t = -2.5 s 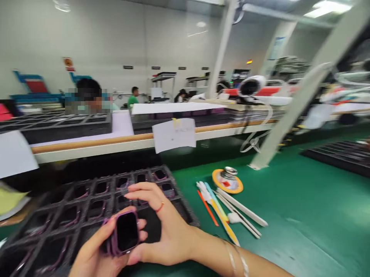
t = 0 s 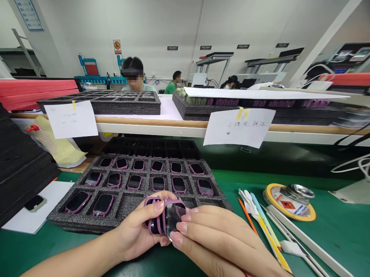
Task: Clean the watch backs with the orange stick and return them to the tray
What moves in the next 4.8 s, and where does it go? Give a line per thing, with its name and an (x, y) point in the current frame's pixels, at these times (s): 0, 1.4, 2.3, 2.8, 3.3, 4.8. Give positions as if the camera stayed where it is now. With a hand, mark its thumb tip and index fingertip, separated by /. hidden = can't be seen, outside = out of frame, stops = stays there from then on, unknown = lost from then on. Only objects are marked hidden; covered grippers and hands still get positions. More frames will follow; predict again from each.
purple smartwatch body: (175, 218) (210, 186) (215, 198) (219, 208) stops
purple smartwatch body: (162, 218) (168, 214) (169, 208) (170, 211) (170, 211) (174, 220)
purple smartwatch body: (149, 215) (150, 206) (150, 217) (151, 220) (150, 219) (151, 212)
left hand: (165, 201)/(174, 202) (169, 200)/(175, 194) (165, 187)/(171, 204) (166, 188)/(179, 198) (165, 188)/(178, 202) (171, 199)/(176, 207)

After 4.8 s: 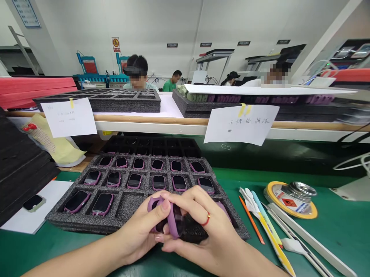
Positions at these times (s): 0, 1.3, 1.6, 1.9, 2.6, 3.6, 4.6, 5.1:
purple smartwatch body: (175, 220) (191, 210) stops
purple smartwatch body: (158, 215) (157, 205) (171, 209) (172, 210) stops
purple smartwatch body: (151, 212) (148, 213) (156, 217) (156, 219) (156, 221) stops
left hand: (172, 198)/(177, 206) (164, 188)/(172, 193) (168, 187)/(183, 211) (170, 192)/(178, 203) (168, 192)/(186, 197) (168, 192)/(181, 202) (166, 191)/(184, 196) (165, 191)/(181, 195)
right hand: (165, 238)/(166, 196) (188, 200)/(186, 189) (172, 230)/(177, 219) (172, 227)/(177, 223) (198, 196)/(200, 193) (174, 212)/(172, 199) (202, 203)/(198, 199) (185, 234)/(172, 228)

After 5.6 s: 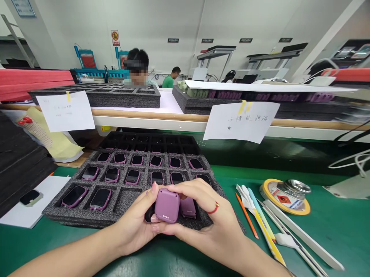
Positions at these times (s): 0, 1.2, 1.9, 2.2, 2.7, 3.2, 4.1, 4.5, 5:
purple smartwatch body: (167, 205) hidden hidden hidden hidden hidden hidden hidden (151, 204)
purple smartwatch body: (150, 213) (167, 205) (165, 204) (165, 206) (167, 206) (167, 206) (165, 208) (164, 202) (132, 188)
left hand: (162, 183)/(173, 200) (170, 181)/(183, 199) (163, 179)/(181, 196) (159, 177)/(182, 203) (162, 179)/(183, 196) (161, 180)/(181, 197) (166, 183)/(173, 198) (173, 189)/(175, 198) (140, 184)/(140, 188)
right hand: (162, 226)/(168, 190) (169, 216)/(175, 219) (163, 224)/(166, 181) (165, 220)/(164, 185) (199, 201)/(193, 200) (184, 225)/(165, 222) (162, 222)/(168, 190) (164, 226)/(168, 184) (164, 208)/(157, 188)

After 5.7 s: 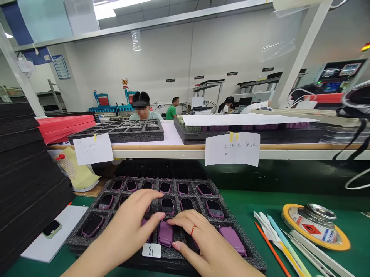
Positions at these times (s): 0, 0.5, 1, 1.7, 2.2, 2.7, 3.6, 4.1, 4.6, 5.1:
purple smartwatch body: (92, 225) (92, 225) (92, 225) (91, 223) (110, 224) (131, 215) (153, 211) (156, 215) (154, 216) (149, 214)
purple smartwatch body: (116, 228) (116, 228) (116, 228) (116, 228) (119, 233) (136, 220) (158, 220) (162, 221) (159, 224) (157, 215)
purple smartwatch body: (187, 205) (187, 205) (187, 205) (187, 205) (187, 205) (187, 205) (186, 205) (188, 206) (190, 207) (193, 209)
purple smartwatch body: (214, 209) (214, 209) (214, 209) (214, 209) (214, 209) (214, 209) (215, 206) (215, 205) (212, 204) (201, 210)
left hand: (163, 212)/(165, 197) (177, 237)/(179, 207) outside/(167, 236) (99, 222)/(95, 225) (124, 222)/(122, 224) (147, 221)/(143, 214) (170, 206)/(167, 209) (172, 214)/(171, 212) (168, 209)/(169, 216) (159, 196)/(160, 206)
right hand: (177, 240)/(167, 225) (175, 238)/(167, 213) (167, 247)/(166, 215) (169, 241)/(166, 213) (170, 241)/(166, 213) (170, 241)/(166, 211) (195, 212)/(181, 201) (226, 213)/(206, 196) (218, 215)/(206, 201) (201, 217)/(194, 199)

